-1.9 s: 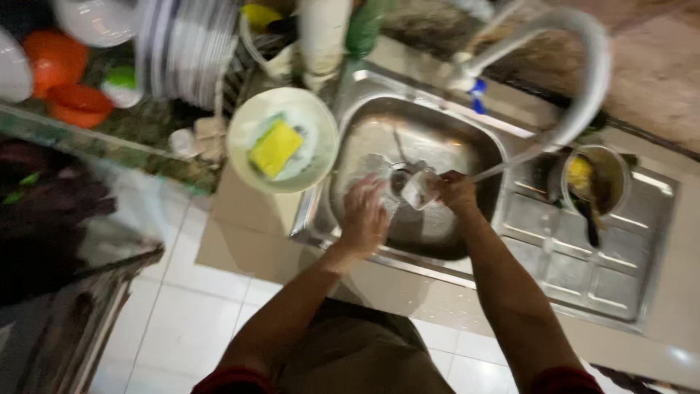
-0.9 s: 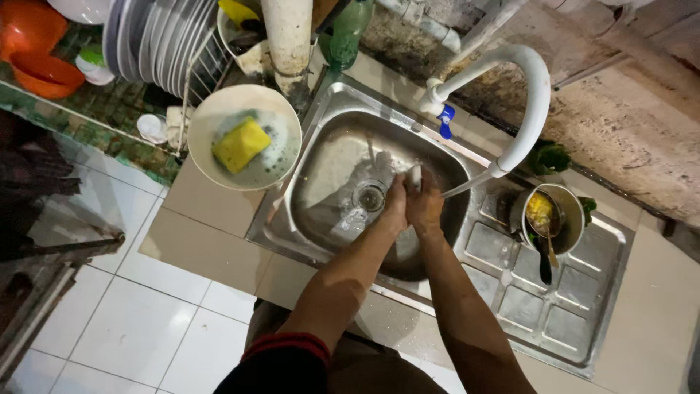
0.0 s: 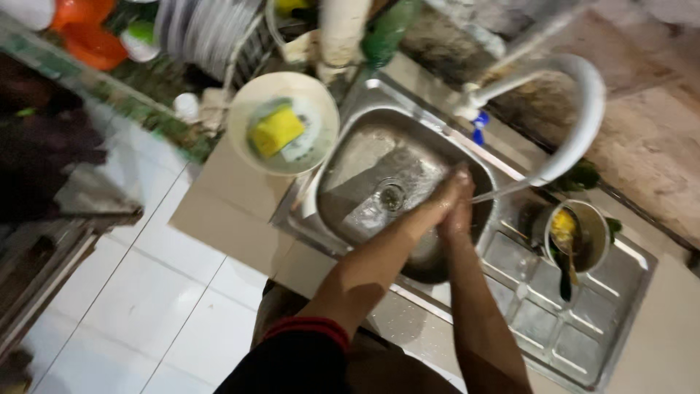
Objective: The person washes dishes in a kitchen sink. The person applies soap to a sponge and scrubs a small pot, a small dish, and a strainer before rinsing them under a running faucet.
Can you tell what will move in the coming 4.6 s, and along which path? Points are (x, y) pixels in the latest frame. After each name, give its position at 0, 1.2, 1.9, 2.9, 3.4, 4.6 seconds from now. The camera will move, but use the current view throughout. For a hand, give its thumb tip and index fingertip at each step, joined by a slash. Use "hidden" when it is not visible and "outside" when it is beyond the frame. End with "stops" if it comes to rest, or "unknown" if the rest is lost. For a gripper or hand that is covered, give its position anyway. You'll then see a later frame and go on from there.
small white cup: hidden (285, 125) hidden (230, 96) stops
small metal spoon: (571, 263) (571, 263) (615, 282) (464, 227) (457, 203) (353, 231)
left hand: (445, 186)/(443, 168) (314, 141)/(286, 98) (247, 88)/(241, 79) (431, 215)/(433, 221) (418, 220)/(429, 231) (373, 196)/(377, 202)
right hand: (467, 179)/(455, 169) (452, 189)/(444, 189) (600, 275)/(617, 287) (475, 226)/(476, 225) (476, 205)/(473, 205) (293, 148)/(275, 127)

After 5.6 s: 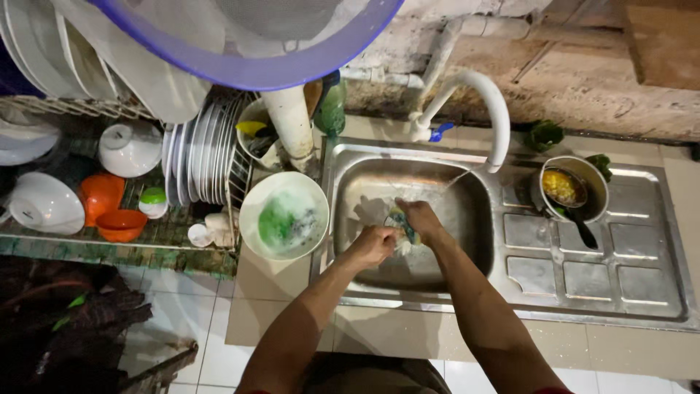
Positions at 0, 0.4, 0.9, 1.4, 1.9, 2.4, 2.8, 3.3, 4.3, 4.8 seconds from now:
small metal spoon: (396, 233) (395, 231) (394, 228) (392, 224) (362, 258) hidden hidden hidden (471, 207) (429, 221)
yellow sponge: (405, 227) (400, 236) (399, 225) (399, 216) (290, 234) stops
left hand: (392, 240)/(391, 246) (391, 245)/(392, 247) (393, 243)/(392, 244) (391, 230)/(392, 232) (367, 259)/(369, 260) (432, 216)/(434, 207) (465, 202)/(453, 194) (455, 217)/(447, 213) (465, 200)/(473, 195) (419, 247)/(422, 246)
right hand: (399, 197)/(400, 212) (399, 204)/(402, 217) (389, 222)/(391, 221) (410, 188)/(402, 199) (319, 187)/(321, 183) (450, 196)/(437, 192) (460, 201)/(448, 196) (450, 211)/(440, 197) (474, 208)/(472, 209) (449, 210)/(443, 198)

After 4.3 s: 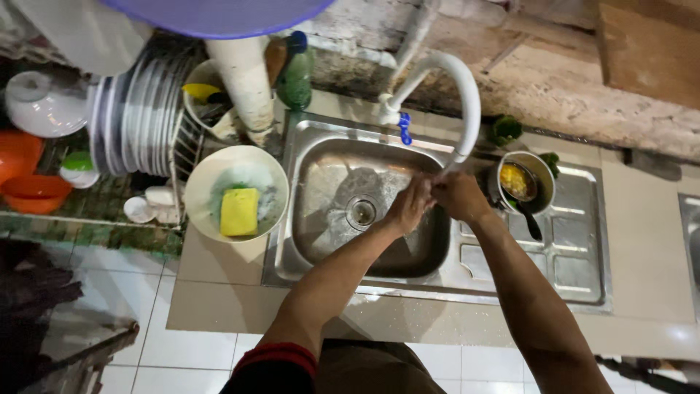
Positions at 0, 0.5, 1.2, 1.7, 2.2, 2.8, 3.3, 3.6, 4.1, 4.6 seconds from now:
small metal spoon: (431, 189) (390, 202) (201, 102) hidden hidden hidden hidden hidden hidden hidden
small green cup: (549, 162) (549, 162) (549, 162) (549, 162) (569, 161) (518, 161) (413, 200) (418, 190) (415, 195) (426, 187)
left hand: (426, 182)/(433, 178) (380, 228)/(383, 227) (349, 235)/(346, 236) (347, 239)/(345, 229) (367, 244)/(364, 237) (413, 199)/(419, 204) (394, 193)/(409, 192) (397, 182)/(418, 183) (397, 181)/(415, 184) (435, 188)/(416, 179)
right hand: (433, 190)/(432, 191) (409, 191)/(404, 179) (232, 103)/(212, 80) (278, 182)/(271, 162) (558, 165)/(564, 177) (508, 176)/(508, 168) (407, 187)/(410, 192) (407, 208)/(416, 198) (418, 225)/(414, 216) (432, 190)/(421, 188)

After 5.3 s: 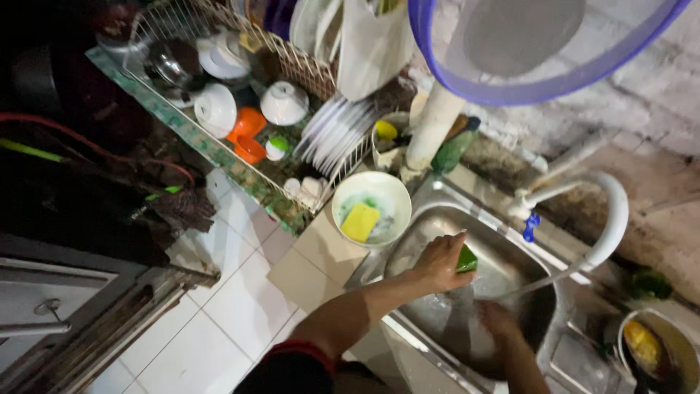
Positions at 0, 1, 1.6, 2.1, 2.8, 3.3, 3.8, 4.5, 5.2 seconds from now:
small green cup: (650, 285) (650, 285) (655, 291) (499, 292) (536, 301) (544, 302) (505, 280) (514, 304) (506, 276)
left hand: (468, 271)/(456, 233) (336, 134)/(315, 116) (477, 322)/(480, 305) (482, 282)/(497, 288) (561, 302)/(562, 318) (566, 307)/(564, 321) (503, 263)/(516, 275) (531, 291)/(520, 288) (494, 258)/(508, 275)
right hand: (480, 299)/(470, 299) (539, 323)/(541, 321) (626, 289)/(644, 282) (511, 285)/(504, 294) (529, 295)/(516, 300) (492, 278)/(493, 275) (499, 282)/(514, 272) (528, 292)/(521, 288) (502, 307)/(505, 293)

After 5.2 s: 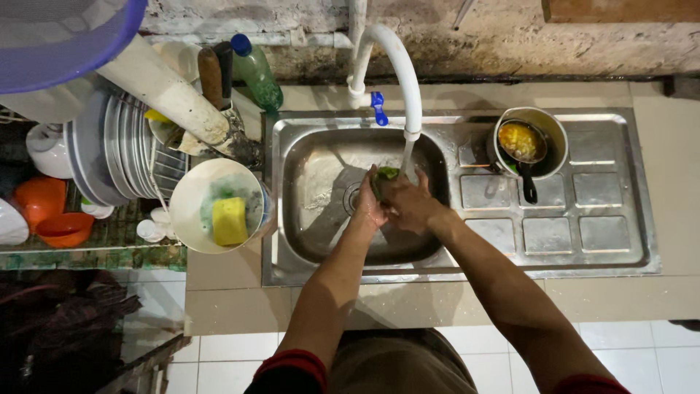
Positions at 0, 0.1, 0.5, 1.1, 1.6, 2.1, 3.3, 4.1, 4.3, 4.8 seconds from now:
small green cup: (385, 182) (383, 190) (263, 185) outside hidden hidden hidden hidden hidden hidden
small frying pan with black handle: (522, 141) (522, 141) (522, 141) (522, 141) (522, 141) (522, 141) (535, 150) (480, 321) (419, 286) hidden
left hand: (371, 169)/(392, 174) (373, 170)/(391, 175) (354, 198)/(347, 176) outside outside (49, 198)/outside (366, 248)/(360, 237) (387, 230)/(380, 219) (391, 219)/(384, 202) (395, 220)/(384, 202)
right hand: (394, 216)/(389, 201) (399, 220)/(389, 208) (395, 230)/(393, 227) (385, 236)/(381, 228) (380, 240)/(385, 230) (402, 217)/(405, 217) (554, 209)/(551, 211) (461, 363)/(464, 363) (411, 326)/(413, 324) (349, 292)/(348, 282)

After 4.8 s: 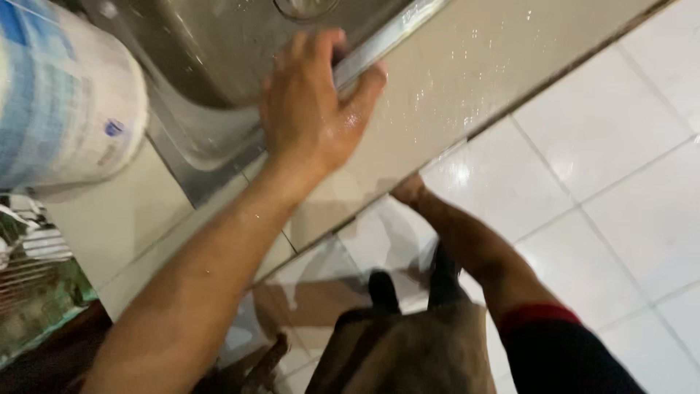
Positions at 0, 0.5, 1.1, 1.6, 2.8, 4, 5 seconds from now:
yellow sponge: (154, 196) (154, 196) (154, 196) (154, 196) (154, 196) (85, 223) outside
small frying pan with black handle: hidden hidden outside (293, 15) (294, 4) (198, 105) (185, 7)
left hand: (387, 78)/(346, 44) (410, 108)/(379, 83) (360, 147)/(341, 132) (322, 196)/(308, 166) (364, 71)/(308, 24) (224, 108)/(239, 100) (164, 53)/(175, 14)
right hand: (379, 177)/(372, 163) (407, 167)/(401, 169) outside/(666, 240) (384, 8)/(399, 37) (385, 43)/(383, 60) (59, 247)/(14, 259) (174, 12)/outside

